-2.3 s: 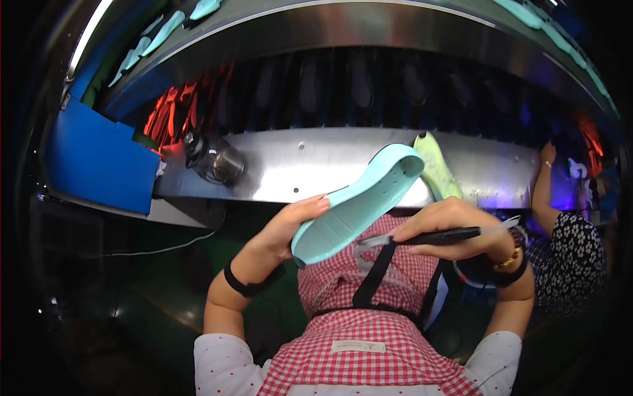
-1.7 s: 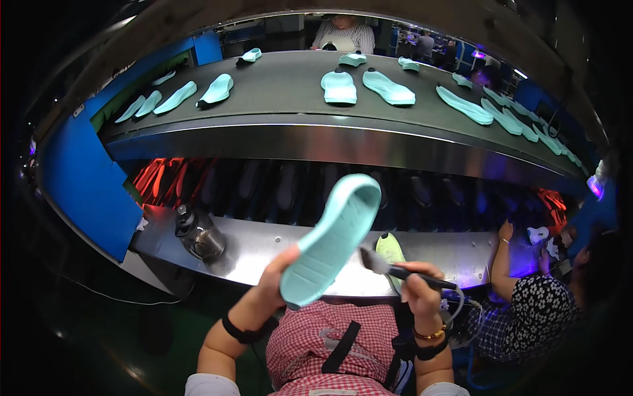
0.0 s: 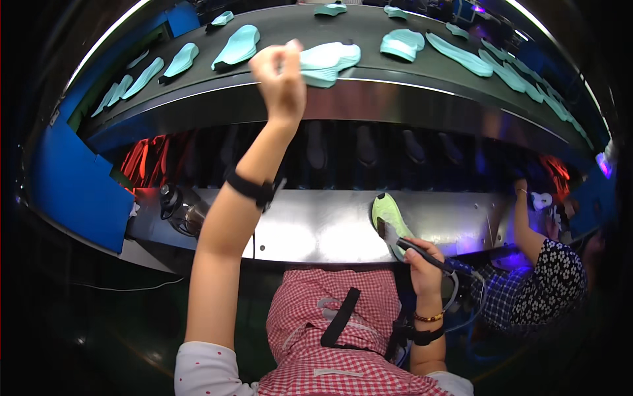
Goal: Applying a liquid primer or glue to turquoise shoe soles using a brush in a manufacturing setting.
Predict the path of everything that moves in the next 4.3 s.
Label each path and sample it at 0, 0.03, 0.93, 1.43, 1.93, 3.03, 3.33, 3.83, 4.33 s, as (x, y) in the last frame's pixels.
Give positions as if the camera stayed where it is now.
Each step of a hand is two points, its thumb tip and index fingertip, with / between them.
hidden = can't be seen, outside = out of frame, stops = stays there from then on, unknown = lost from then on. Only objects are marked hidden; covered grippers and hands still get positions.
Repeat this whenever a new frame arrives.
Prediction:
black-handled glue brush: (415, 249) (415, 249) (350, 231) (355, 299) (345, 279) (347, 291) (351, 302) (374, 305) (379, 306)
turquoise shoe sole: (324, 62) (318, 65) (316, 269) (296, 265) (306, 266) (287, 222) (329, 239) (326, 266) (309, 270)
left hand: (299, 47)/(295, 57) (295, 60)/(290, 62) (281, 251)/(331, 247) (263, 249)/(309, 240) (261, 248)/(314, 234) (261, 252)/(303, 229) (290, 251)/(322, 245) (293, 262)/(326, 256) (269, 262)/(299, 256)
right hand: (408, 252)/(410, 239) (411, 251)/(412, 238) (342, 233)/(340, 224) (345, 304)/(337, 295) (340, 286)/(332, 274) (348, 297)/(340, 284) (349, 310)/(338, 296) (370, 320)/(357, 315) (376, 310)/(364, 305)

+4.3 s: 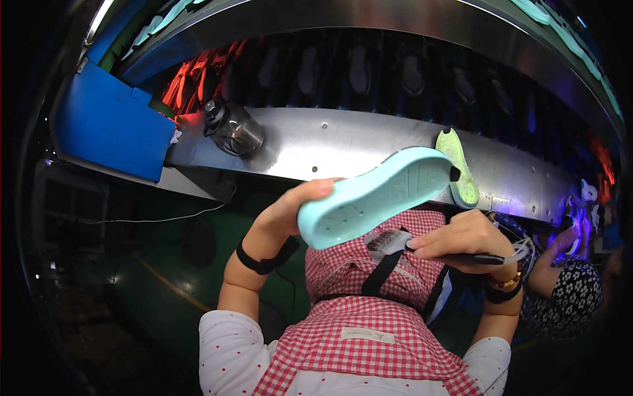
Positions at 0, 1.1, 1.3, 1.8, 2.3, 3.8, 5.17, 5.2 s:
black-handled glue brush: (440, 253) (401, 260) (418, 214) (408, 253) (409, 227) (411, 265) (408, 215) (408, 214)
turquoise shoe sole: (378, 196) (332, 182) (342, 187) (319, 173) (313, 166) (408, 181) (388, 174) (387, 173)
left hand: (328, 182)/(361, 182) (280, 157)/(342, 144) (281, 159)/(351, 139) (248, 159)/(318, 122) (237, 153)/(306, 109) (359, 177)/(390, 171) (354, 168)/(379, 165) (353, 168)/(378, 164)
right hand: (435, 258)/(425, 249) (392, 261)/(387, 249) (402, 235)/(397, 216) (403, 259)/(395, 244) (412, 240)/(405, 223) (412, 270)/(400, 263) (401, 223)/(391, 207) (401, 222)/(392, 205)

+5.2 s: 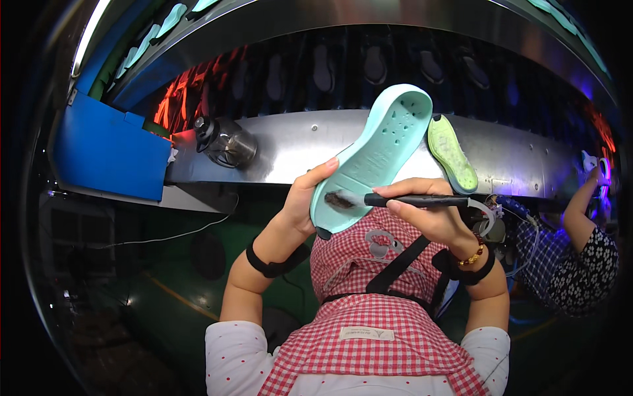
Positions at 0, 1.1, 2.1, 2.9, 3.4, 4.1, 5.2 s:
black-handled glue brush: (398, 200) (413, 204) (454, 178) (468, 173) (422, 182) (403, 162) (406, 215)
turquoise shoe sole: (373, 161) (348, 117) outside outside outside outside hidden
turquoise shoe sole: hidden hidden outside (359, 0) (378, 180) (382, 194) (353, 179)
left hand: (336, 160)/(363, 154) (315, 121)/(347, 113) outside (324, 44)/(348, 32) (346, 172)/(390, 172) (338, 172)/(382, 162) (303, 155)/(366, 144)
right hand: (392, 209)/(380, 193) (427, 197)/(405, 190) (476, 176)/(456, 168) (465, 184)/(468, 163) (422, 187)/(420, 171) (395, 167)/(391, 154) (399, 228)/(388, 211)

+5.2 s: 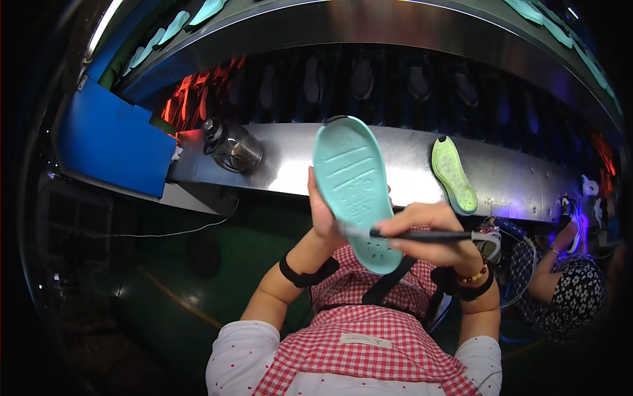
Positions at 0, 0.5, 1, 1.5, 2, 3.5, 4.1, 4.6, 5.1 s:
black-handled glue brush: (405, 234) (418, 229) (413, 246) (405, 231) (420, 265) (406, 246) (382, 230) (393, 247) (417, 236)
turquoise shoe sole: (356, 194) (314, 171) (310, 166) (355, 137) (389, 173) (333, 182) (342, 191) (340, 189) (314, 173)
left hand: (308, 167)/(371, 160) (254, 173)/(324, 138) (244, 165)/(326, 132) (310, 179)/(366, 162) (336, 183)/(375, 180) (289, 165)/(334, 150) (298, 173)/(351, 158) (282, 171)/(351, 148) (249, 168)/(320, 132)
right hand: (398, 245)/(389, 229) (406, 252)/(399, 238) (406, 260)/(397, 243) (405, 241)/(397, 225) (415, 276)/(404, 269) (402, 259)/(397, 244) (376, 228)/(372, 220) (385, 252)/(377, 239) (417, 250)/(411, 234)

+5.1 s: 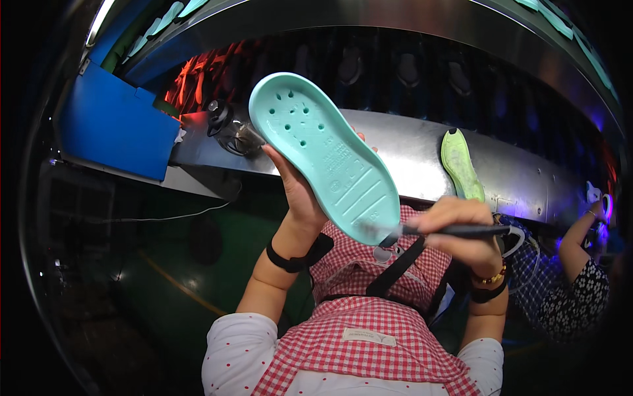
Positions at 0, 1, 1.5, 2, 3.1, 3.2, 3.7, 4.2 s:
black-handled glue brush: (430, 230) (411, 211) (429, 218) (430, 239) (451, 231) (443, 226) (432, 198) (426, 216)
turquoise shoe sole: (326, 158) (365, 127) (389, 114) (415, 151) (388, 193) (389, 184) (402, 176) (378, 151)
left hand: (258, 150)/(334, 116) (304, 165)/(363, 133) (334, 157)/(370, 134) (348, 156)/(389, 147) (361, 180)/(380, 177) (362, 177)/(384, 175) (361, 174)/(388, 170) (343, 152)/(371, 149)
right hand: (429, 244)/(424, 227) (415, 217)/(408, 200) (425, 232)/(419, 215) (420, 260)/(411, 247) (443, 236)/(434, 224) (435, 236)/(426, 222) (426, 201)/(418, 190) (430, 218)/(425, 200)

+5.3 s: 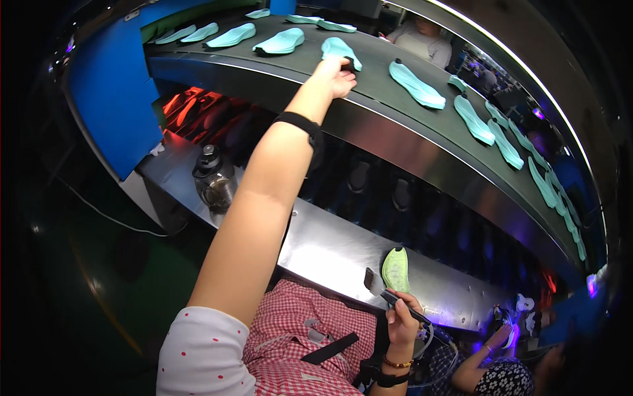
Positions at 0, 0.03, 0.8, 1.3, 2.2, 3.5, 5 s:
black-handled glue brush: (396, 301) (395, 301) (394, 297) (400, 296) (410, 300) (376, 283) (375, 308)
turquoise shoe sole: (339, 52) (341, 53) (331, 54) (318, 57) (318, 57) (318, 57) hidden
turquoise shoe sole: (416, 85) (416, 85) (416, 85) (416, 85) (412, 83) (327, 294) (312, 269)
left hand: (348, 60)/(348, 61) (345, 60)/(347, 60) (346, 65)/(348, 65) (386, 88)/(374, 65) (438, 113)/(429, 95) (306, 262)/(353, 278) (284, 248)/(338, 250)
right hand: (400, 302)/(398, 294) (398, 302)/(396, 294) (398, 297)/(397, 289) (408, 297)/(405, 289) (418, 302)/(415, 294) (373, 284)/(372, 275) (363, 318)/(361, 304)

